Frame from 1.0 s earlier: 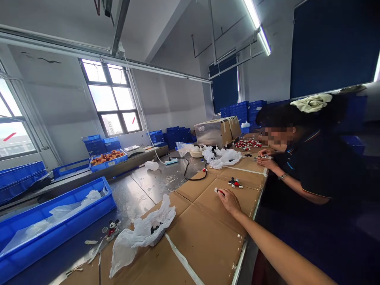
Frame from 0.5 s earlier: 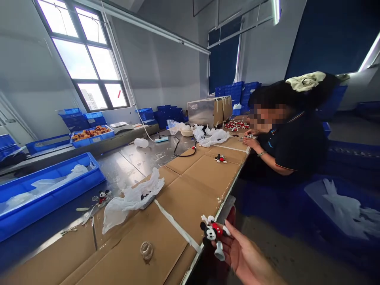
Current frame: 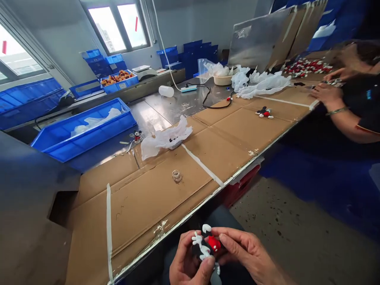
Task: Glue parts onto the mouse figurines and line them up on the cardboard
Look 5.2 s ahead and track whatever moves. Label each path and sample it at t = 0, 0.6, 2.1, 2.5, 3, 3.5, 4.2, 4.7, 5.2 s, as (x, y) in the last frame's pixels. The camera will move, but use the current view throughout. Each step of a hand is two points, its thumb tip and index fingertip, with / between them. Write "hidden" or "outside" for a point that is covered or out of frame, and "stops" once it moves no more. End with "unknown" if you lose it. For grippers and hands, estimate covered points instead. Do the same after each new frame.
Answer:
mouse figurine with red shorts: (209, 245) (212, 261) (202, 257) (199, 255) (201, 256) (197, 254) (193, 256) (183, 253) (184, 253)
left hand: (208, 255)/(197, 234) (210, 271)/(199, 250) (203, 266)/(191, 254) (198, 263)/(186, 251) (199, 270)/(187, 252) (194, 265)/(180, 243) (201, 264)/(179, 239) (190, 255)/(167, 237) (192, 258)/(173, 234)
right hand: (218, 233)/(205, 232) (210, 234)/(205, 239) (210, 258)/(202, 252) (208, 254)/(201, 246) (206, 249)/(201, 245) (200, 239)/(201, 244) (195, 248)/(196, 259) (191, 254)/(191, 248) (189, 257)/(191, 266)

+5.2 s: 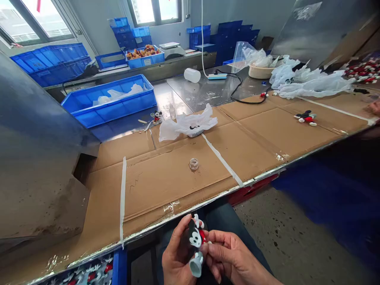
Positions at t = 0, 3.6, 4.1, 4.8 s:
mouse figurine with red shorts: (198, 237) hidden (168, 204) (168, 204)
thin glue applicator stick: hidden (231, 168) (229, 169) (220, 169)
right hand: (205, 243)/(201, 251) (231, 161)/(231, 161) (231, 161)/(230, 165) (220, 163)/(221, 164)

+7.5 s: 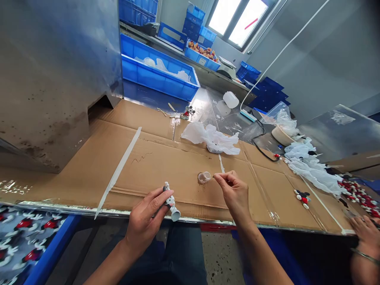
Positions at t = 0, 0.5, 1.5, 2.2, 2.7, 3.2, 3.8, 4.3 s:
mouse figurine with red shorts: (170, 201) (169, 201) (168, 201) (168, 203) (168, 203) (183, 231) (184, 245) (192, 252)
thin glue applicator stick: (211, 177) (205, 174) (203, 174) (212, 177) (215, 179) (216, 224) (196, 238) hidden
left hand: (165, 201)/(173, 192) (166, 202)/(171, 190) (166, 203)/(169, 189) (165, 203)/(162, 187) (163, 205)/(161, 189) (183, 233)/(169, 213) (182, 248)/(179, 237) (187, 262)/(190, 253)
right hand: (214, 173)/(214, 178) (209, 169)/(208, 176) (208, 172)/(207, 176) (216, 172)/(215, 177) (220, 173)/(218, 179) (224, 221)/(222, 231) (212, 244)/(204, 255) (213, 240)/(210, 248)

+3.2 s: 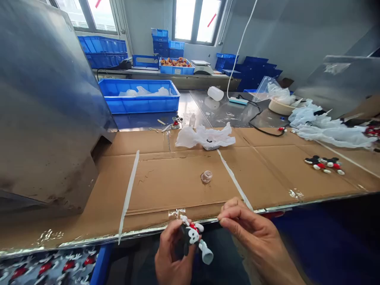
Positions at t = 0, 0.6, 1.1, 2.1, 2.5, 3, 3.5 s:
mouse figurine with red shorts: (193, 234) (198, 247) (206, 252) (205, 256) (204, 256) (209, 260) (210, 264)
thin glue applicator stick: (214, 219) (201, 236) hidden hidden hidden hidden hidden
left hand: (194, 236)/(177, 221) (198, 250)/(191, 240) (205, 263)/(203, 252) (197, 264)/(208, 257) (198, 263)/(208, 255) (200, 267)/(208, 258) (200, 264)/(210, 258)
right hand: (220, 213)/(222, 223) (215, 237)/(213, 250) (218, 233)/(217, 242) (214, 244)/(214, 258) (213, 245)/(214, 259) (211, 242)/(213, 259) (211, 248)/(213, 261)

